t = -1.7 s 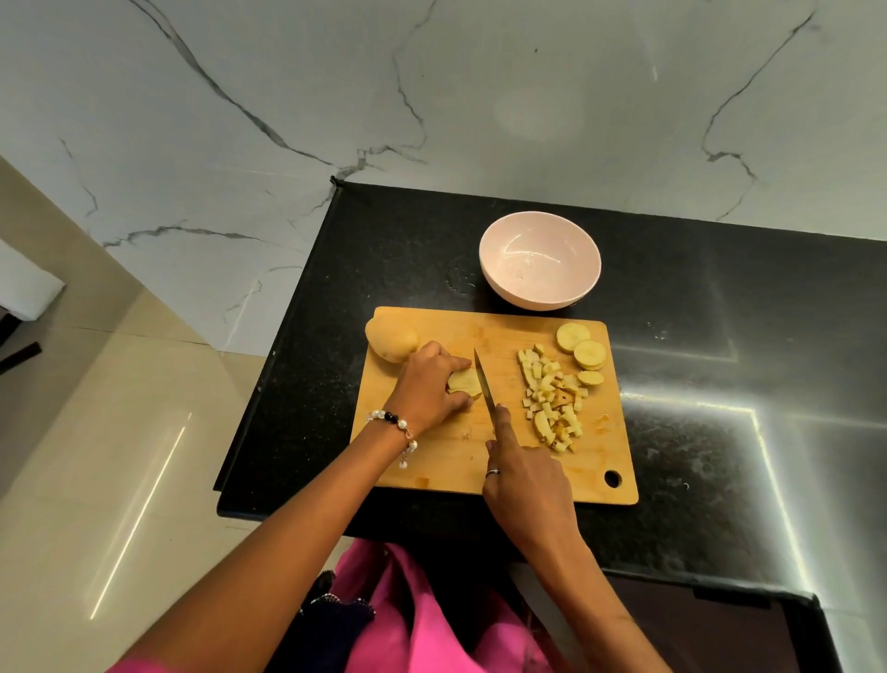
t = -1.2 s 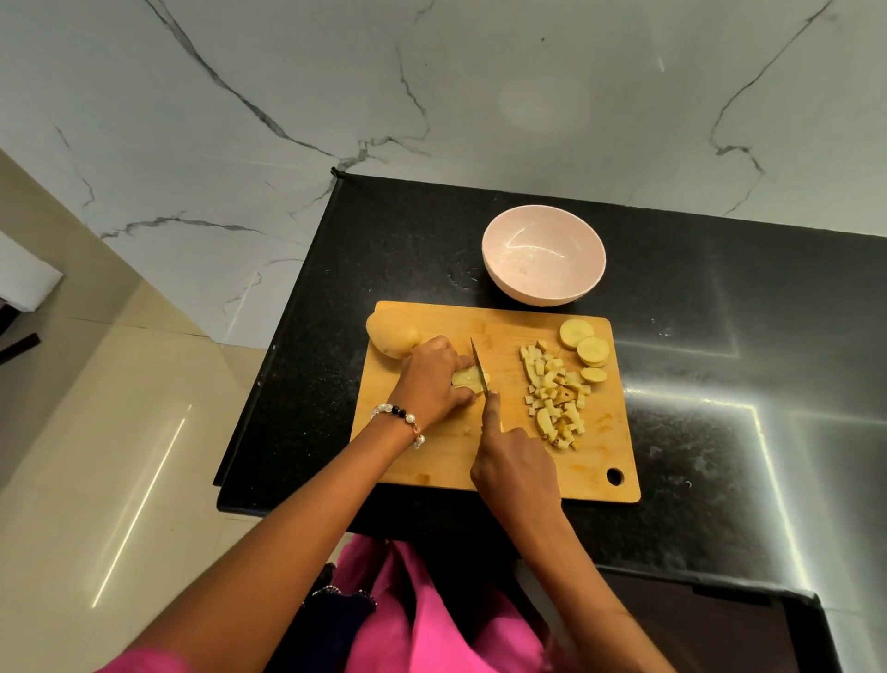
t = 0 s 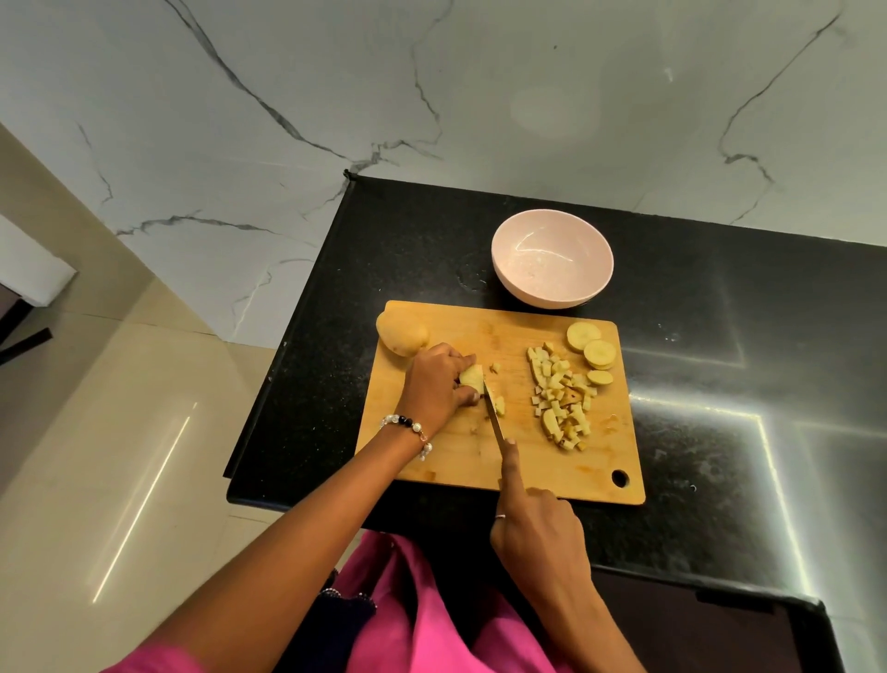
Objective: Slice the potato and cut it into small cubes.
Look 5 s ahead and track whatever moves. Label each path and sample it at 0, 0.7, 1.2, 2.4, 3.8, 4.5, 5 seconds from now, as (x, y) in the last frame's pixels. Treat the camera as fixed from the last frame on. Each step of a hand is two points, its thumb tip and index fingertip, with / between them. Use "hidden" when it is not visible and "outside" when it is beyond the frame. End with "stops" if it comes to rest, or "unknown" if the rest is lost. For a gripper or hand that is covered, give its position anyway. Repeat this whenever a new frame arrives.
yellow-handled knife: (500, 437) (486, 401) (494, 433) (494, 428) (471, 428) (523, 406) (538, 432)
round potato slice: (473, 379) (475, 380) (476, 379) (480, 377) (480, 375) (534, 376) hidden
left hand: (479, 393)/(472, 350) (478, 391)/(472, 354) (482, 391)/(471, 355) (473, 390)/(465, 362) (419, 360)/(431, 349) (437, 355)/(449, 346) (452, 359)/(464, 351)
right hand: (506, 497)/(516, 424) (490, 448)/(500, 383) (491, 497)/(509, 422) (499, 474)/(512, 407) (474, 468)/(486, 405) (522, 446)/(543, 391) (539, 471)/(553, 414)

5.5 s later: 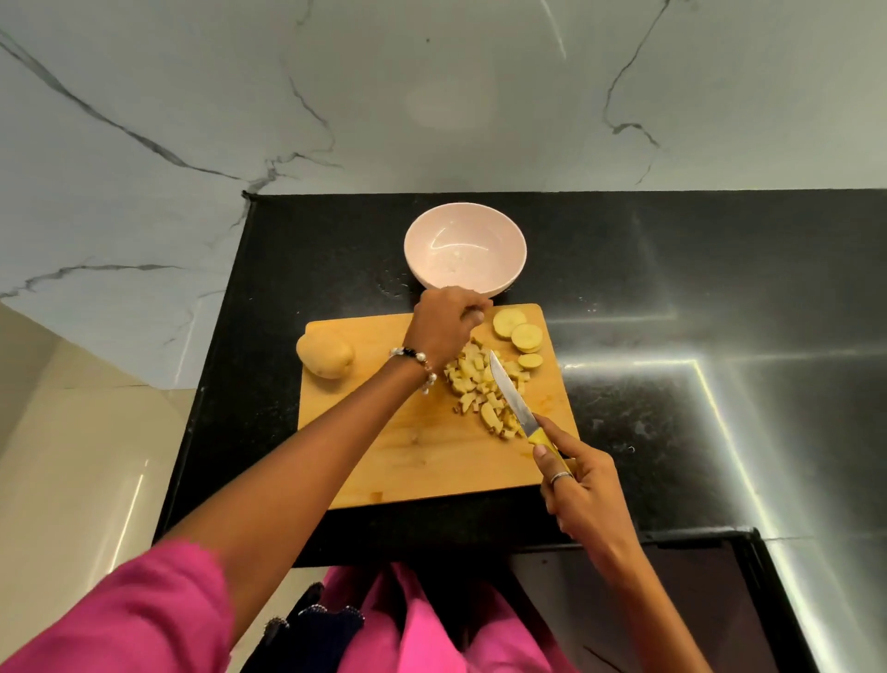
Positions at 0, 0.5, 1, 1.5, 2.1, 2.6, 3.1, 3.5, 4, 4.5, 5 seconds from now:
yellow-handled knife: (528, 420) (534, 425) (518, 416) (456, 417) (433, 412) (426, 409) (429, 417) (426, 414) (418, 409) (427, 433) (427, 426)
round potato slice: (507, 322) (512, 323) (475, 315) (399, 392) stops
left hand: (478, 308)/(488, 296) (508, 332)/(534, 300) (493, 327)/(479, 283) (418, 406)/(394, 357) (414, 403)/(399, 357) (417, 405)/(403, 362) (415, 405)/(401, 362) (414, 404)/(400, 362) (412, 405)/(403, 364) (415, 405)/(399, 362) (409, 406)/(388, 344)
right hand: (538, 446)/(533, 409) (542, 449)/(540, 414) (525, 441)/(524, 406) (464, 457)/(457, 408) (441, 441)/(444, 387) (435, 460)/(435, 394) (436, 454)/(443, 397) (434, 446)/(437, 391) (434, 449)/(426, 385) (437, 472)/(440, 410) (439, 468)/(438, 406)

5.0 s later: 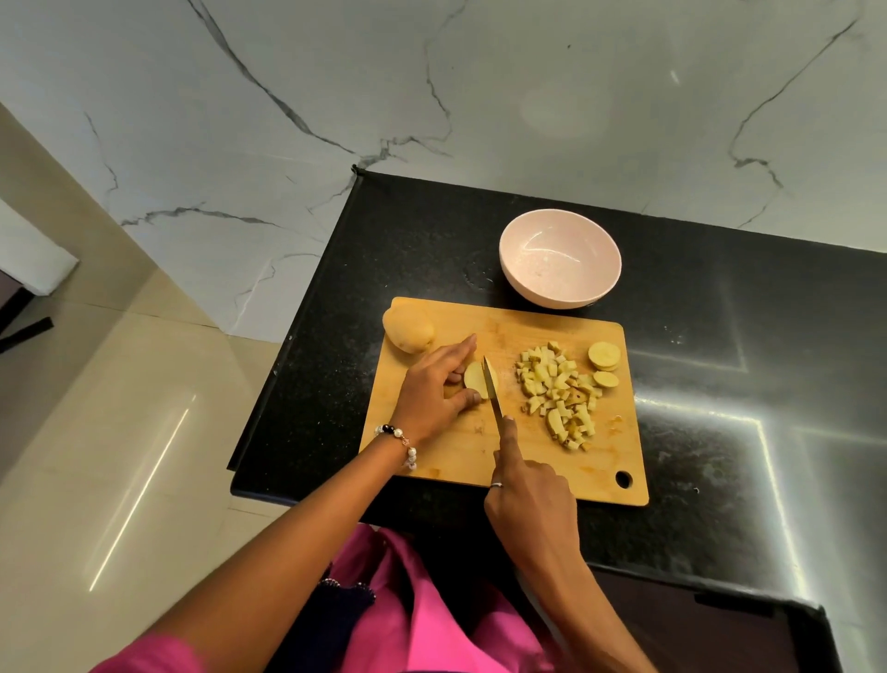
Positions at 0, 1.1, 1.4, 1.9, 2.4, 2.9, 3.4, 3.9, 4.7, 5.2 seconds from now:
yellow-handled knife: (499, 418) (493, 403) (488, 391) (495, 416) (487, 409) (485, 428) (489, 414) (537, 420) (519, 414) (519, 411)
left hand: (480, 395)/(473, 332) (480, 392)/(446, 319) (476, 388)/(448, 330) (479, 388)/(446, 326) (473, 386)/(444, 326) (474, 387)/(449, 334) (468, 390)/(453, 338) (498, 405)/(469, 337) (468, 389)/(464, 349) (492, 398)/(479, 344)
right hand: (503, 460)/(513, 400) (498, 436)/(505, 382) (492, 428)/(496, 371) (499, 454)/(514, 399) (492, 446)/(502, 388) (491, 503)/(494, 428) (492, 447)/(505, 394) (530, 451)/(543, 406) (524, 452)/(529, 395) (521, 439)/(534, 391)

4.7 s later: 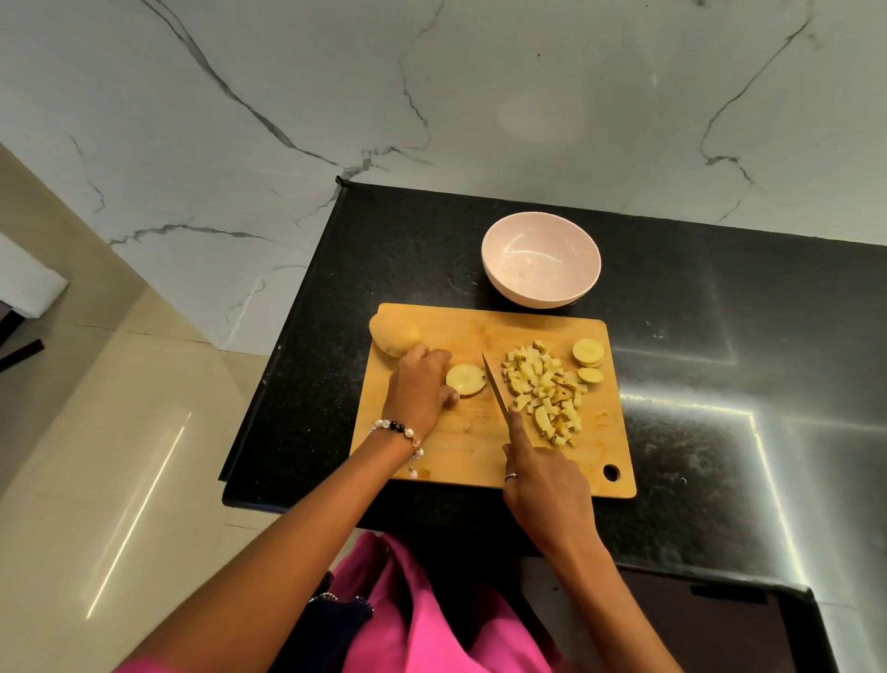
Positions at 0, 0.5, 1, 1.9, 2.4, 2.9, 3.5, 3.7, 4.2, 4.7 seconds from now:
yellow-handled knife: (506, 412) (505, 408) (493, 403) (480, 392) (481, 402) (483, 434) (468, 396) (476, 439) (465, 403) (470, 434)
left hand: (455, 391)/(451, 352) (479, 398)/(465, 345) (480, 389)/(469, 349) (474, 388)/(465, 350) (467, 392)/(456, 349) (467, 389)/(455, 355) (462, 388)/(452, 358) (461, 387)/(451, 359) (456, 387)/(448, 367) (457, 384)/(449, 369)
right hand: (511, 450)/(515, 393) (507, 436)/(519, 389) (500, 440)/(504, 384) (484, 431)/(487, 371) (491, 432)/(497, 377) (495, 485)/(495, 415) (478, 434)/(478, 375) (485, 489)/(486, 416) (474, 440)/(474, 378) (482, 526)/(484, 446)

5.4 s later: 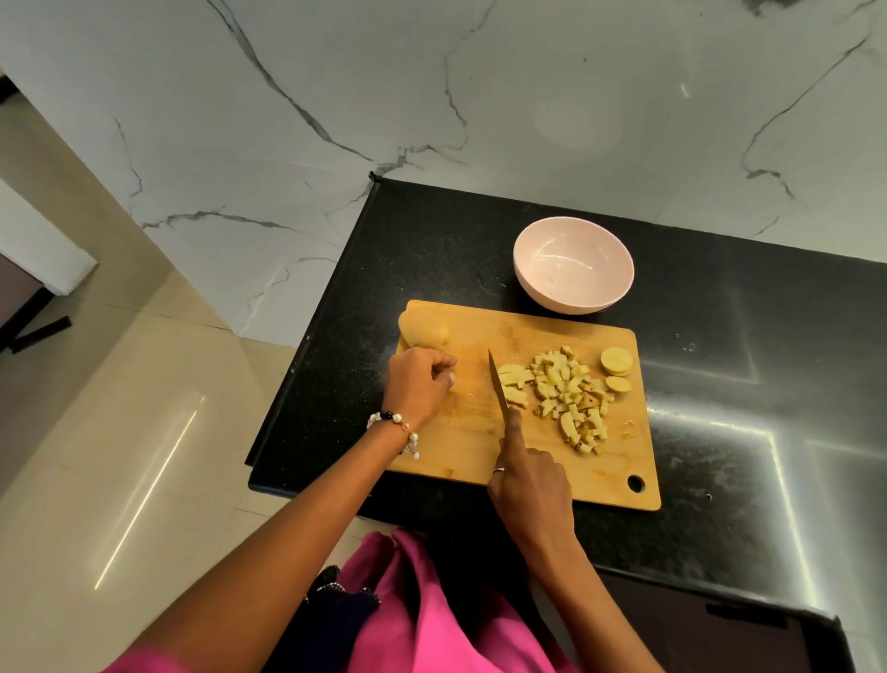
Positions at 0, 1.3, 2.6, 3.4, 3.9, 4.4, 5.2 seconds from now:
yellow-handled knife: (504, 408) (641, 426) (566, 400) (536, 410) (525, 416) (514, 410) (516, 416)
round potato slice: (615, 359) (622, 356) (490, 377) (493, 386) stops
left hand: (451, 370)/(451, 354) (621, 354)/(628, 339) (478, 353)/(480, 359) (497, 394)/(492, 359) (511, 400)/(498, 358) (504, 394)/(496, 360) (500, 392)/(494, 359)
right hand: (508, 454)/(519, 394) (636, 445)/(653, 415) (560, 418)/(576, 383) (534, 432)/(544, 396) (525, 439)/(537, 393) (517, 465)/(525, 400) (518, 447)/(528, 394)

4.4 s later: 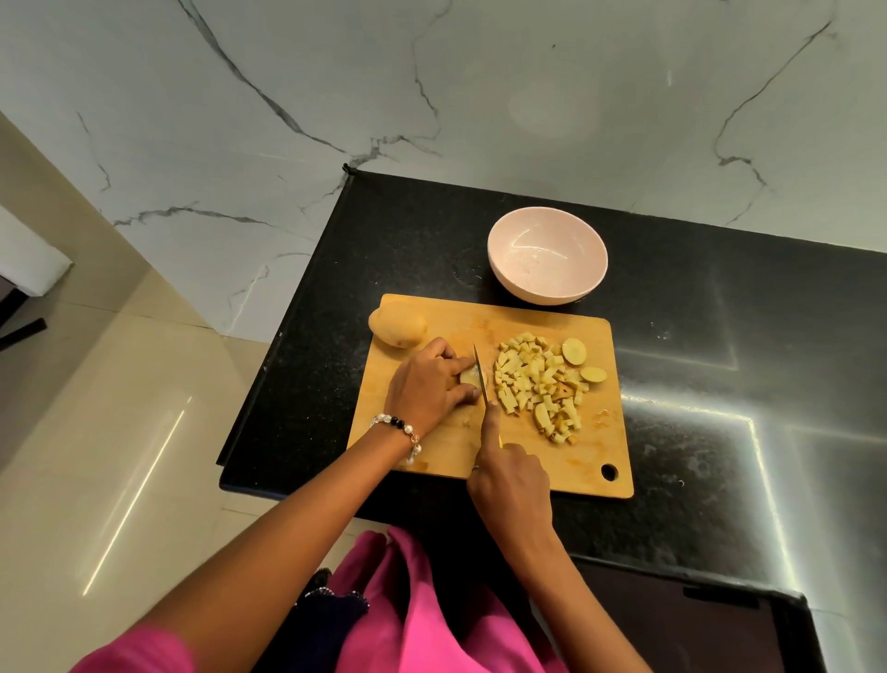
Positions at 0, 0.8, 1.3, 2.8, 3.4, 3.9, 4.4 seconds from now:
yellow-handled knife: (488, 402) (489, 408) (488, 427) (475, 399) (473, 409) (480, 436) (520, 431)
left hand: (479, 386)/(471, 353) (475, 385)/(469, 352) (475, 387)/(472, 358) (466, 382)/(459, 358) (464, 384)/(455, 361) (466, 382)/(458, 363) (489, 384)/(478, 350)
right hand: (491, 458)/(499, 392) (491, 439)/(501, 386) (488, 478)/(500, 411) (485, 441)/(490, 381) (483, 451)/(491, 392) (483, 471)/(496, 414) (515, 459)/(530, 412)

